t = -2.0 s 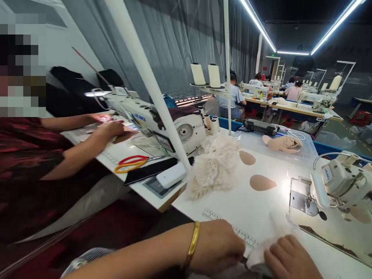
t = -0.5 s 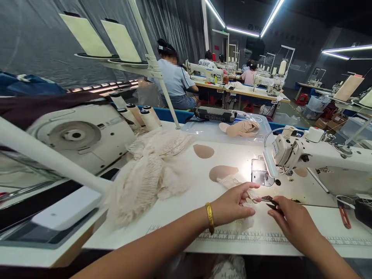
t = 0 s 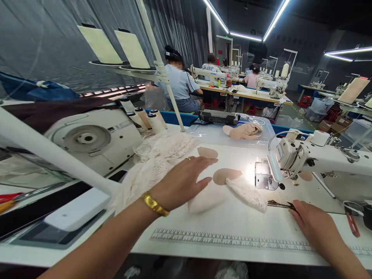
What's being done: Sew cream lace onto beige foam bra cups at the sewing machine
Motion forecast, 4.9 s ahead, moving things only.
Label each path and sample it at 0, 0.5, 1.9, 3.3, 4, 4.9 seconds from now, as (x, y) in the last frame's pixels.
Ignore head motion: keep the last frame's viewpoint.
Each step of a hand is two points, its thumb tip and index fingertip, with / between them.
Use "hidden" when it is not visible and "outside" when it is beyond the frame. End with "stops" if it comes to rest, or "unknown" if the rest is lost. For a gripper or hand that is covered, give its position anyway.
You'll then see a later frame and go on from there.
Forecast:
cream lace and mesh panel: (246, 194) (252, 198) (250, 213) (251, 185) (254, 183) (257, 175)
cream lace and mesh panel: (206, 199) (197, 185) stops
beige foam bra cup: (226, 176) (222, 175) (250, 207) (262, 196) (263, 194) (262, 180)
black thread snips: (281, 205) (314, 205) stops
left hand: (214, 182)/(223, 168) (245, 187)/(245, 192) (254, 204)/(255, 189) (258, 193)/(256, 199) (264, 190)/(262, 190) unknown
right hand: (289, 209)/(291, 211) (267, 201)/(261, 193) (257, 194)/(257, 196) (277, 197)/(267, 200) (277, 194)/(268, 193) (278, 191)/(270, 189)

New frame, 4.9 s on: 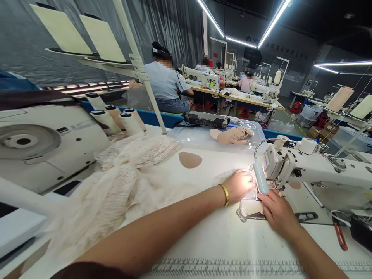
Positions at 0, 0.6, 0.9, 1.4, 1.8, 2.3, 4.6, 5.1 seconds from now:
cream lace and mesh panel: (244, 186) (234, 226) (241, 239) (241, 220) (244, 219) (248, 215) (254, 215) (255, 209)
beige foam bra cup: (250, 190) (236, 229) (243, 234) (247, 219) (250, 219) (253, 215) (255, 203) (254, 199)
right hand: (266, 203)/(258, 201) (245, 233)/(244, 215) (261, 212)/(251, 198) (254, 220)/(259, 198) stops

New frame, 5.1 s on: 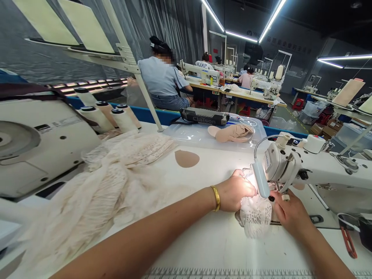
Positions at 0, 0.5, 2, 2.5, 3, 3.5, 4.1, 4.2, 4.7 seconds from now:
cream lace and mesh panel: (255, 211) (256, 210) (254, 193) (254, 192) (254, 193) (256, 195) (247, 182) (247, 182) (243, 177)
beige foam bra cup: (255, 201) (255, 201) (255, 197) (255, 195) (255, 196) (257, 197) (250, 181) (249, 180) (249, 177)
left hand: (239, 199)/(248, 202) (240, 202)/(252, 203) (241, 196)/(250, 202) (241, 196)/(256, 201) (240, 197)/(254, 202) (245, 200)/(249, 202) (249, 203)/(246, 209) (248, 199)/(247, 204) (238, 261)/(235, 249)
right hand: (278, 199)/(268, 197) (278, 199)/(269, 196) (267, 201)/(259, 194) (273, 199)/(269, 196) (273, 198)/(270, 197) (272, 201)/(267, 198) (266, 208)/(261, 210) (266, 205)/(261, 205) (269, 209)/(263, 203)

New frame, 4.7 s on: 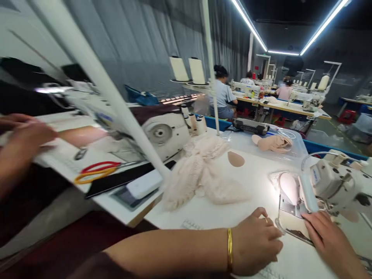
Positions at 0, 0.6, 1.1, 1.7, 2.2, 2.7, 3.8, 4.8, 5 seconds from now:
cream lace and mesh panel: (226, 191) (254, 238) (256, 237) (262, 232) (262, 241) (282, 218) (275, 197) (285, 207) (285, 207)
beige foam bra cup: (235, 159) (235, 159) (235, 159) (241, 156) (262, 215) (275, 206) (285, 215) (288, 216) (289, 216)
left hand: (275, 259)/(272, 247) (244, 219)/(242, 203) (256, 209)/(241, 211) (252, 160)/(251, 157) (262, 216)/(263, 205) (269, 210)/(265, 206) (283, 214)/(281, 217) (287, 210)/(288, 210) (288, 210)/(289, 210)
right hand: (306, 224)/(299, 216) (273, 226)/(270, 218) (272, 219)/(270, 225) (278, 202)/(279, 214) (272, 220)/(272, 219) (301, 222)/(291, 222) (304, 223)/(297, 229) (303, 218)/(296, 218) (304, 218)/(296, 217)

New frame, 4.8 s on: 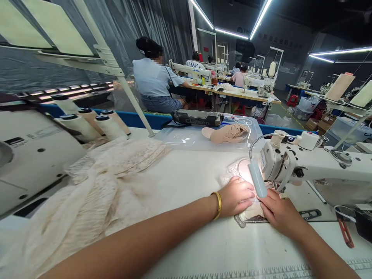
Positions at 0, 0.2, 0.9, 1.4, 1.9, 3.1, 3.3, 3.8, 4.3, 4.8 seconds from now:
cream lace and mesh panel: (244, 203) (245, 203) (243, 192) (221, 217) (232, 224) (238, 233) (235, 218) (241, 257) (251, 236) (253, 230)
beige foam bra cup: (253, 206) (253, 206) (247, 195) (226, 224) (230, 235) (238, 246) (227, 232) (247, 222) (255, 208) (259, 209)
left hand: (250, 202)/(251, 201) (250, 202)/(252, 201) (242, 195)/(248, 194) (202, 225)/(206, 221) (222, 215)/(227, 212) (238, 218)/(242, 213) (231, 202)/(234, 201) (235, 264)/outside (237, 227)/(243, 236) (242, 223)/(247, 231)
right hand: (265, 204)/(259, 207) (265, 203)/(259, 205) (261, 204)/(257, 206) (244, 214)/(250, 194) (246, 231)/(257, 203) (255, 223)/(260, 201) (265, 212)/(263, 199) (257, 223)/(250, 230) (269, 206)/(260, 212) (270, 203)/(261, 204)

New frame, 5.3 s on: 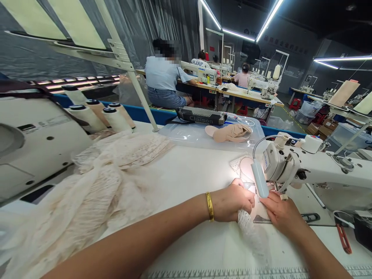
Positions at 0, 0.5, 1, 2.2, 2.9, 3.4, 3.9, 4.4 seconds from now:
cream lace and mesh panel: (252, 226) (254, 218) (257, 210) (253, 202) (255, 202) (255, 199) (257, 200) (257, 201)
beige foam bra cup: (257, 208) (255, 203) (256, 200) (255, 203) (257, 208) (257, 203) (259, 205) (260, 205)
left hand: (241, 215)/(244, 222) (242, 206)/(241, 215) (241, 196)/(241, 206) (238, 221)/(249, 217) unknown
right hand: (271, 205)/(260, 204) (264, 215)/(256, 221) (270, 205)/(262, 208) (267, 205)/(258, 204) (271, 203)/(259, 198) (271, 201)/(258, 189) (274, 197)/(266, 196) (273, 196)/(268, 196)

